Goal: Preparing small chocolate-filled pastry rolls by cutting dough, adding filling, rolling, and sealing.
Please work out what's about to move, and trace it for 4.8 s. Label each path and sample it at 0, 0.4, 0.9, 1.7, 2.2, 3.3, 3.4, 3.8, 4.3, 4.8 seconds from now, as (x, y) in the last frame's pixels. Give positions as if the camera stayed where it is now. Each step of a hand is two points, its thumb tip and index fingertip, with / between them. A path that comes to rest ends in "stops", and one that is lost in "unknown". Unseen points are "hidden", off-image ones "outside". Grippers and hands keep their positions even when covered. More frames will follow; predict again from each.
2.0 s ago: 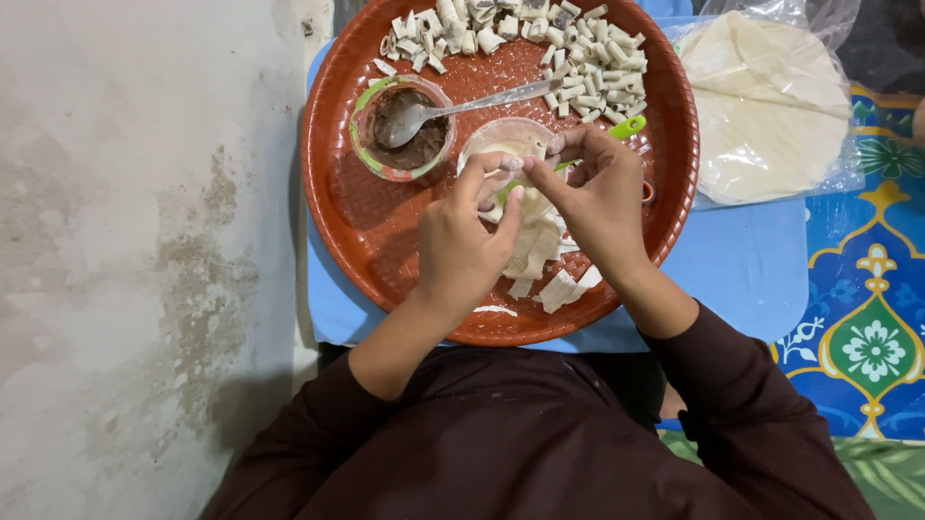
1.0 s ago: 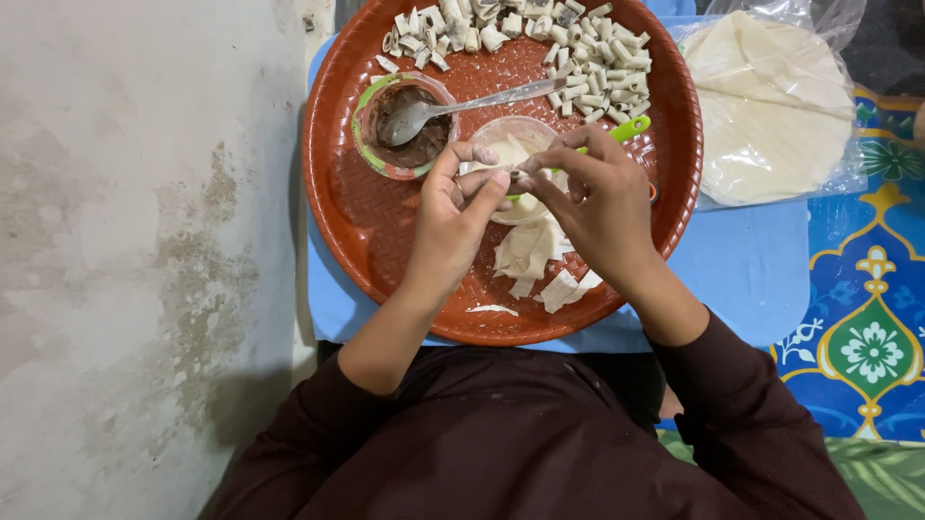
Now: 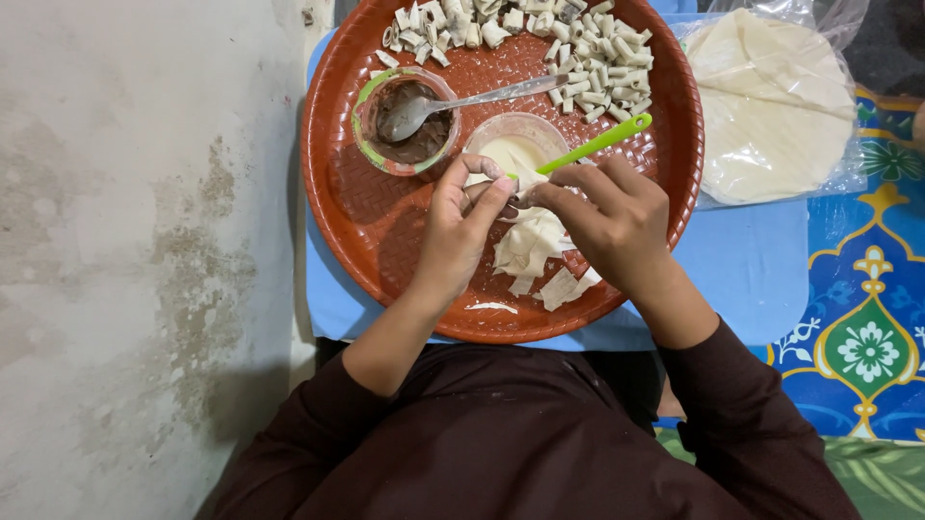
left hand: (507, 182)/(498, 178) (495, 182)/(489, 178) (497, 185)/(489, 177) (495, 186)/(483, 180) (493, 189)/(482, 181) (495, 196)/(480, 186) (499, 198)/(480, 186) (514, 206)/(495, 187) (516, 209)/(499, 185) (522, 214)/(498, 186)
right hand: (541, 188)/(539, 188) (528, 190)/(537, 187) (531, 186)/(539, 181) (532, 181)/(534, 178) (531, 179)/(532, 177) (531, 174)/(529, 172) (531, 176)/(526, 169) (535, 173)/(535, 168) (536, 172)/(536, 172) (534, 182)/(527, 173)

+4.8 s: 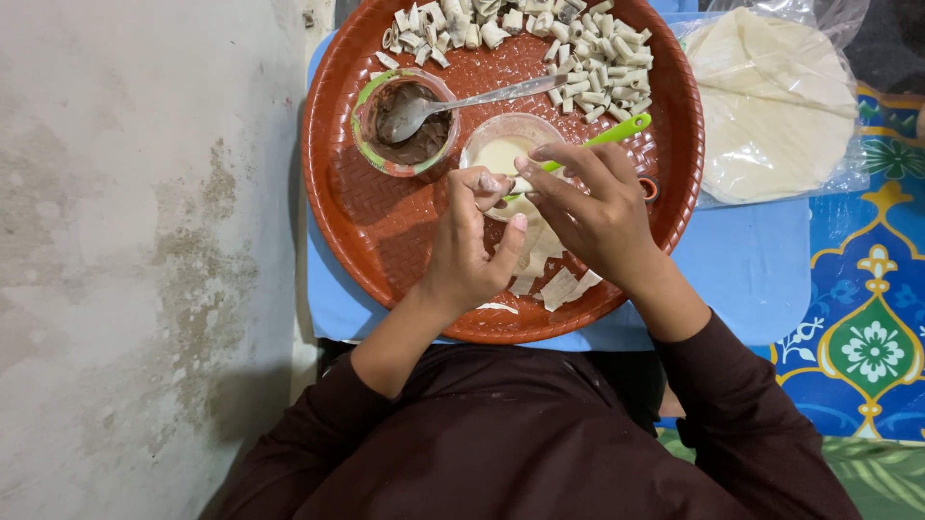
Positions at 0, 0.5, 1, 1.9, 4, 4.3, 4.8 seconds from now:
small filled pastry roll: (520, 185) (523, 191) (529, 200) (528, 201) (477, 244) (472, 220) (479, 189)
black and orange scissors: (646, 188) (625, 184) (609, 181) (574, 174) stops
left hand: (521, 215)/(497, 187) (506, 202)/(477, 179) (516, 206)/(494, 167) (519, 206)/(499, 177) (490, 249)/(485, 238) (477, 224)/(479, 213) (488, 190)/(491, 176)
right hand: (533, 183)/(526, 174) (528, 203)/(547, 170) (627, 201)/(626, 171) (664, 132)/(678, 132) outside (657, 131)/(661, 133) (577, 233)/(583, 214)

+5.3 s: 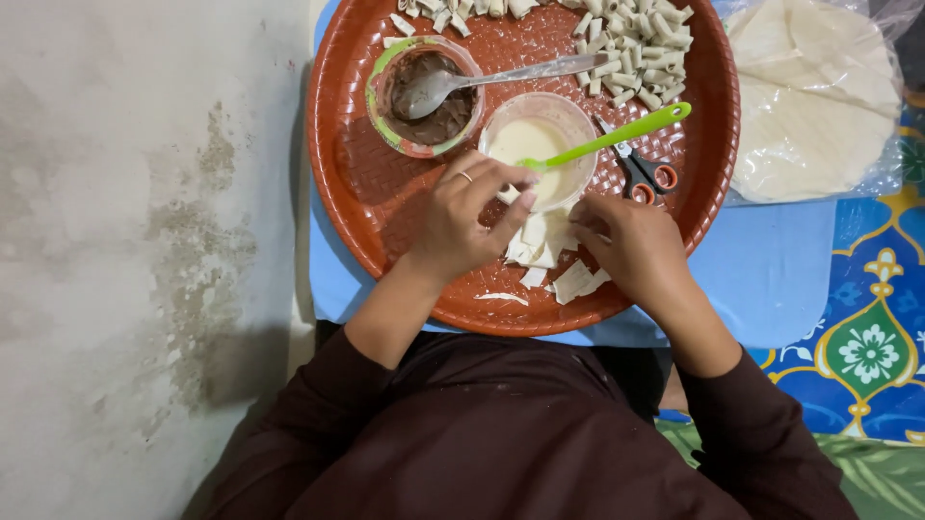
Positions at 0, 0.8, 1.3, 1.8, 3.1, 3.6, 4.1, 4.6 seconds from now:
thin pastry wrapper strip: hidden (585, 242) (553, 219) (488, 168) (511, 173) (523, 194) (528, 193) (541, 194)
metal spoon: (478, 81) (478, 81) (478, 81) (480, 75) (620, 118) (621, 158) (622, 163) (671, 156)
left hand: (535, 195)/(538, 182) (565, 271)/(585, 219) (560, 233)/(564, 222) (492, 173)/(500, 181) (508, 178)/(502, 158) (530, 196)/(520, 158) (524, 209)/(513, 141) (531, 219)/(515, 156)
right hand: (577, 234)/(578, 220) (613, 242)/(610, 220) (582, 181)/(615, 132) (510, 85)/(520, 64) (728, 103)/(696, 107) (708, 147)/(690, 146) (703, 152)/(689, 149) (761, 136)/(751, 141)

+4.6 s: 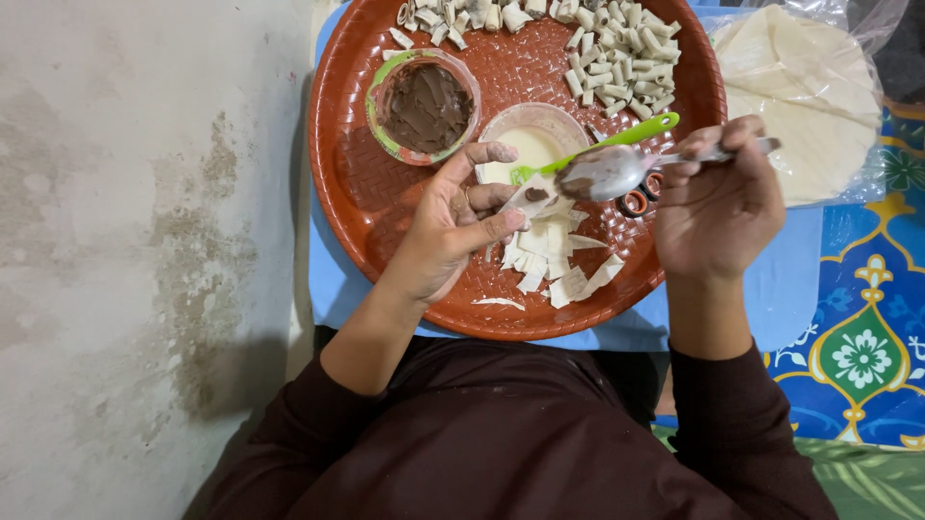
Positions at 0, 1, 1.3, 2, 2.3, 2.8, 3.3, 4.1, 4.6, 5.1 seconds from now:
metal spoon: (653, 160) (627, 163) (623, 164) (614, 182) (620, 184) (648, 178) (520, 80) (478, 82) stops
left hand: (522, 221)/(507, 161) (525, 212)/(509, 161) (527, 211)/(513, 166) (522, 215)/(516, 164) (518, 218)/(506, 172) (524, 217)/(497, 172) (526, 205)/(498, 190) (530, 217)/(498, 198) (521, 209)/(489, 188) (522, 207)/(494, 185)
right hand: (741, 142)/(732, 147) (729, 143)/(702, 154) (722, 151)/(693, 162) (679, 170)/(665, 168) (692, 165)/(681, 166) (724, 152)/(712, 158) (623, 52)/(587, 67) (590, 180)/(532, 182) (603, 184)/(538, 194) (608, 193)/(547, 192)

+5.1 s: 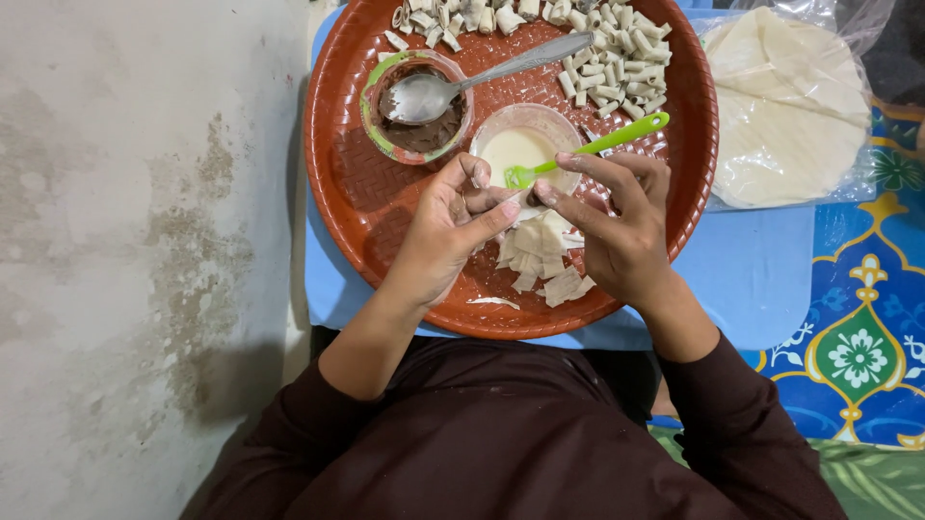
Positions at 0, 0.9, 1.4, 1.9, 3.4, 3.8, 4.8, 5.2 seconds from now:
thin pastry wrapper strip: (529, 201) (540, 211) (542, 225) (505, 196) (542, 201) (536, 196) (536, 199) (532, 187)
left hand: (515, 205)/(487, 184) (523, 214)/(497, 189) (539, 227)/(520, 193) (526, 203)/(521, 195) (553, 222)/(554, 201) (537, 222)/(541, 198) (535, 216)/(537, 184) (539, 218)/(530, 174)
right hand: (599, 191)/(539, 190) (602, 187)/(588, 179) (562, 220)/(592, 165) (571, 194)/(605, 152) (560, 223)/(595, 155) (560, 228)/(572, 194) (561, 212)/(634, 145) (558, 209)/(630, 139)

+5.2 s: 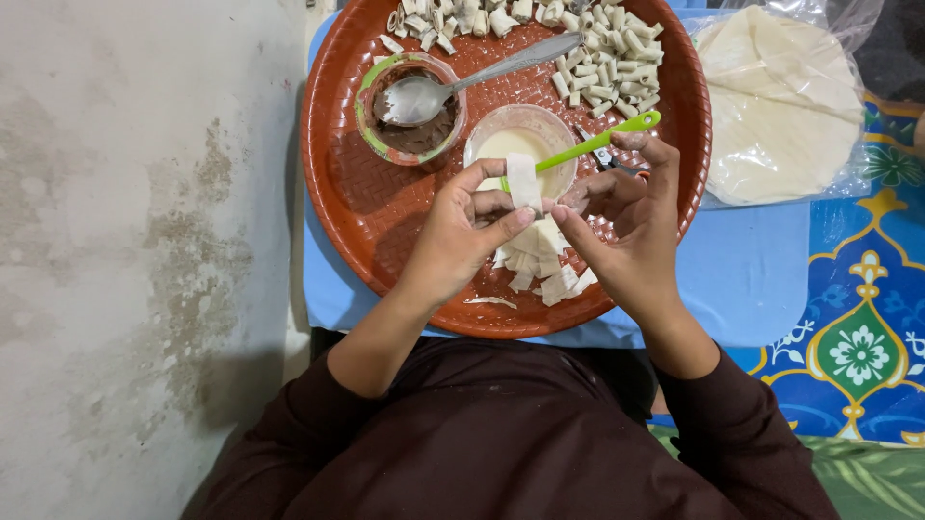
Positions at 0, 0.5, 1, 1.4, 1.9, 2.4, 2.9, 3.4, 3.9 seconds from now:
thin pastry wrapper strip: (525, 186) (531, 196) (531, 195) (531, 198) (533, 199) (526, 195) (523, 198) stops
left hand: (532, 217)/(523, 173) (533, 211)/(506, 150) (528, 206)/(502, 148) (524, 206)/(507, 155) (531, 211)/(520, 171) (527, 202)/(527, 191) (513, 196)/(526, 184) (493, 196)/(514, 186) (492, 195)/(518, 183)
right hand: (551, 207)/(620, 137) (549, 207)/(614, 136) (554, 202)/(619, 133) (553, 204)/(614, 136) (545, 210)/(612, 138) (556, 207)/(631, 142) (528, 219)/(568, 188) (570, 205)/(657, 172) (545, 232)/(620, 201)

